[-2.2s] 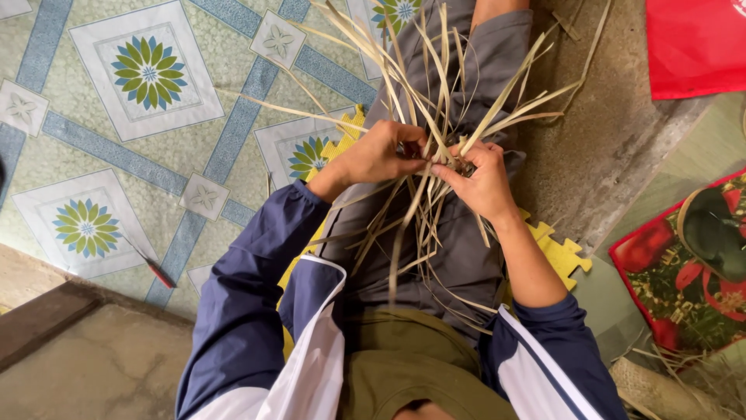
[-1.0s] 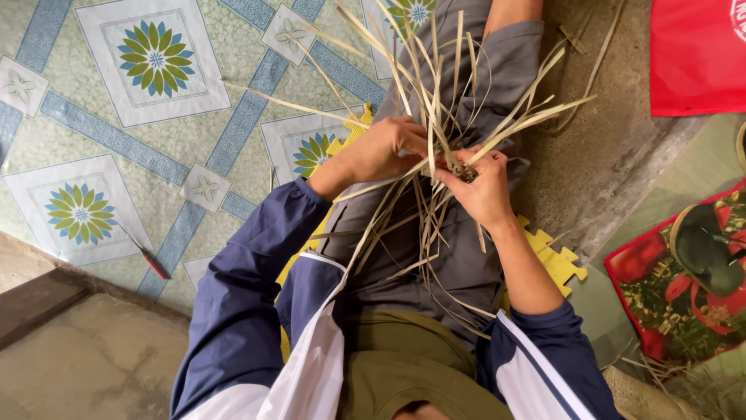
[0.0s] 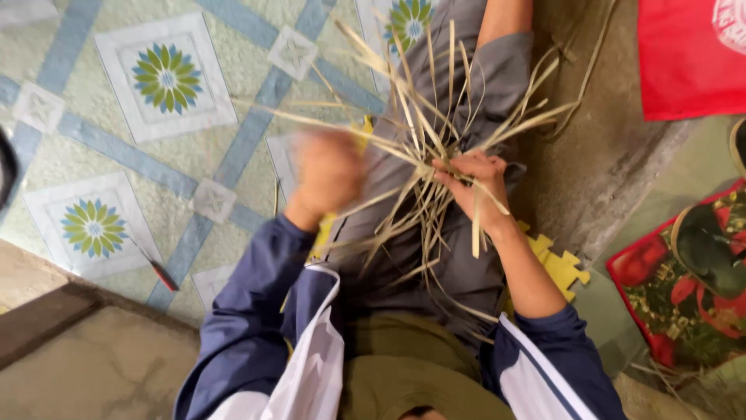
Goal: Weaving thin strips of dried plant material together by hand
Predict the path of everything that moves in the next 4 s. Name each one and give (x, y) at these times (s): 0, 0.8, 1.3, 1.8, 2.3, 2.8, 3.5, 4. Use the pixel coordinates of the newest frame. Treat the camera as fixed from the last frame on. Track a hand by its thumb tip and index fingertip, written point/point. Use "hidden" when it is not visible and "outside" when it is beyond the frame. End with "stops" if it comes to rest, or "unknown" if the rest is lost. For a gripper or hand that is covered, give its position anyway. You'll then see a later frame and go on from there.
left hand: (332, 126)/(289, 113) (434, 179)/(436, 171) (439, 174)/(437, 171) (442, 178)/(442, 174) (442, 173)/(442, 170) (439, 174)/(436, 166) (440, 175)/(434, 174) (436, 175)/(432, 177)
right hand: (434, 174)/(438, 169) (446, 183)/(452, 154) (440, 176)/(446, 154) (446, 172)/(443, 172) (442, 177)/(465, 140) (450, 168)/(467, 141) (443, 165)/(449, 164) (440, 181)/(440, 178)

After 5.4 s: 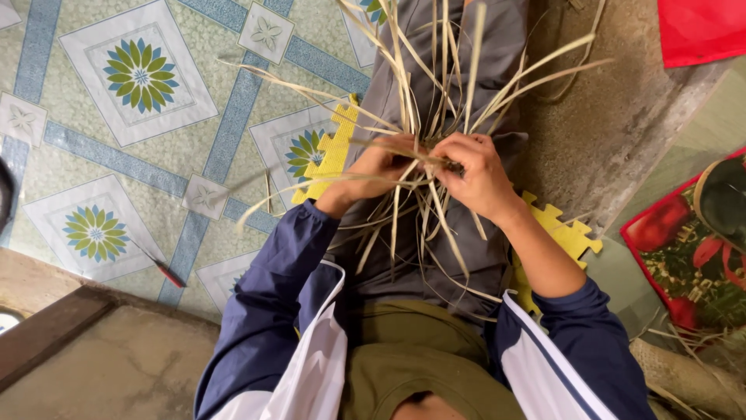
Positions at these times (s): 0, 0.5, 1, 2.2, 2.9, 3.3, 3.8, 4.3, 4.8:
partly woven bunch of dried plant strips: (430, 161) (430, 156) (432, 163) (427, 140) (426, 161) (449, 165) (450, 164) (449, 162) (448, 149)
left hand: (427, 168)/(430, 169) (438, 164)/(431, 169) (437, 171)/(431, 165) (438, 166)/(433, 163) (432, 180)/(417, 179) (443, 177)/(424, 177) (445, 168)/(433, 166) (443, 167)/(417, 167) (433, 156)/(433, 153)
right hand: (432, 166)/(431, 164) (433, 164)/(441, 164) (434, 182)/(436, 179) (427, 165)/(435, 142) (417, 185)/(416, 174) (569, 4)/outside (451, 190)/(458, 178) (435, 185)/(433, 181) (468, 178)/(465, 173)

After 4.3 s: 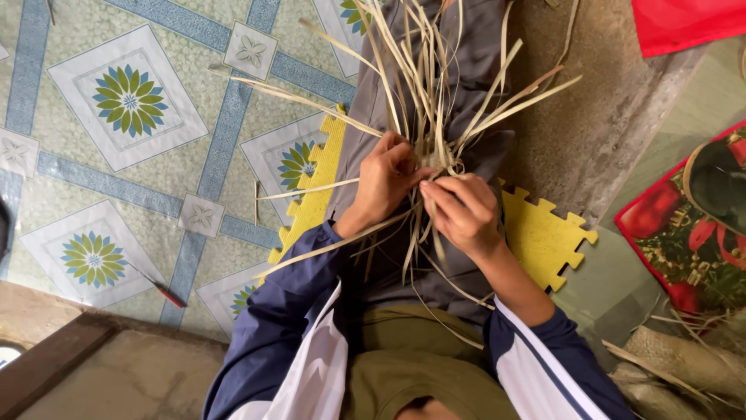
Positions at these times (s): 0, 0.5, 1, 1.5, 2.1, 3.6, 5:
partly woven bunch of dried plant strips: (437, 165) (434, 151) (434, 147) (435, 149) (431, 147) (432, 133) (430, 137)
left hand: (432, 170)/(406, 171) (421, 159)/(420, 156) (425, 157)/(422, 158) (425, 159)/(422, 158) (417, 151)/(412, 155) (419, 146)/(415, 150) (425, 146)/(414, 144)
right hand: (424, 188)/(422, 184) (456, 179)/(453, 174) (431, 169)/(440, 149) (445, 166)/(452, 125) (431, 166)/(430, 114) (418, 132)/(433, 127) (422, 148)/(435, 153)

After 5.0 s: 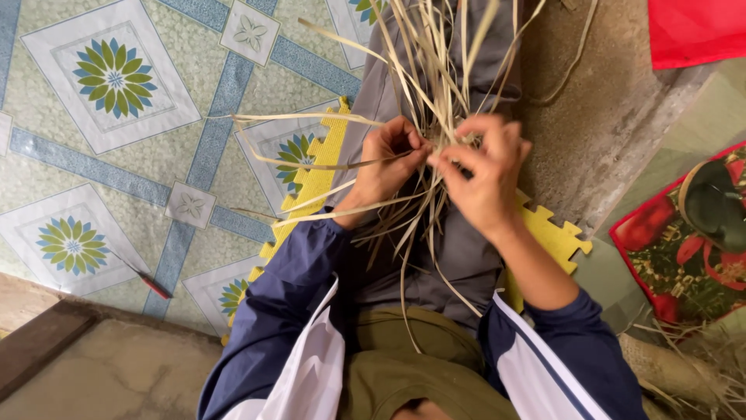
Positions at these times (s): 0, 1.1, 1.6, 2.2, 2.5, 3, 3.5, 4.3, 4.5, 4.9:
left hand: (436, 150)/(424, 147) (427, 162)/(417, 156) (421, 164)/(414, 152) (430, 176)/(423, 160) (435, 165)/(424, 148) (436, 170)/(433, 146) (436, 160)/(426, 141) (432, 167)/(425, 148) stops
right hand: (433, 154)/(447, 161) (417, 181)/(418, 184) (431, 168)/(432, 171) (433, 160)/(441, 158) (431, 164)/(443, 155) (434, 160)/(437, 150) (425, 187)/(440, 190) (448, 170)/(459, 173) (442, 170)/(443, 172) (439, 168)/(441, 174)

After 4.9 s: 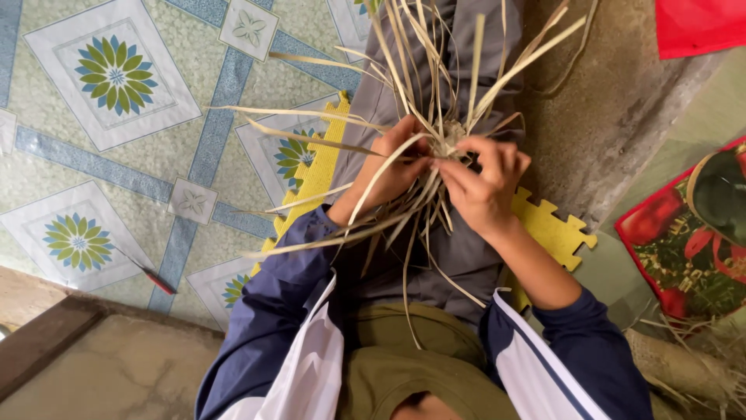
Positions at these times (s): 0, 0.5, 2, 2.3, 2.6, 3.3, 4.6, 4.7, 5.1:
left hand: (435, 163)/(427, 142) (436, 163)/(426, 141) (445, 162)/(440, 144) (440, 157)/(436, 140) (446, 167)/(440, 150) (445, 159)/(435, 135) (443, 153)/(434, 128) (451, 155)/(437, 128) (449, 162)/(436, 132)
right hand: (440, 161)/(441, 167) (442, 148)/(444, 134) (467, 227)/(460, 216) (442, 175)/(443, 173) (448, 157)/(449, 158) (448, 154)/(456, 149) (438, 166)/(446, 171) (440, 162)/(444, 171) (438, 167)/(449, 138)

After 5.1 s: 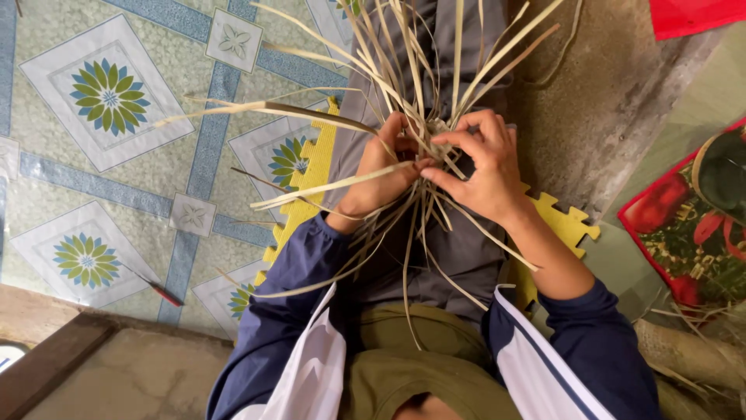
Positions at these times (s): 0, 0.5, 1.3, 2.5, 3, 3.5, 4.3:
left hand: (438, 164)/(423, 135) (433, 156)/(409, 130) (432, 159)/(402, 141) (416, 146)/(414, 141) (412, 148)/(409, 146) (409, 144)/(409, 148) (416, 139)/(404, 148)
right hand: (426, 170)/(435, 141) (471, 42)/(474, 50) (443, 154)/(448, 147) (476, 135)/(474, 137) (407, 146)/(445, 118) (405, 149)/(429, 118) (531, 146)/(534, 135)

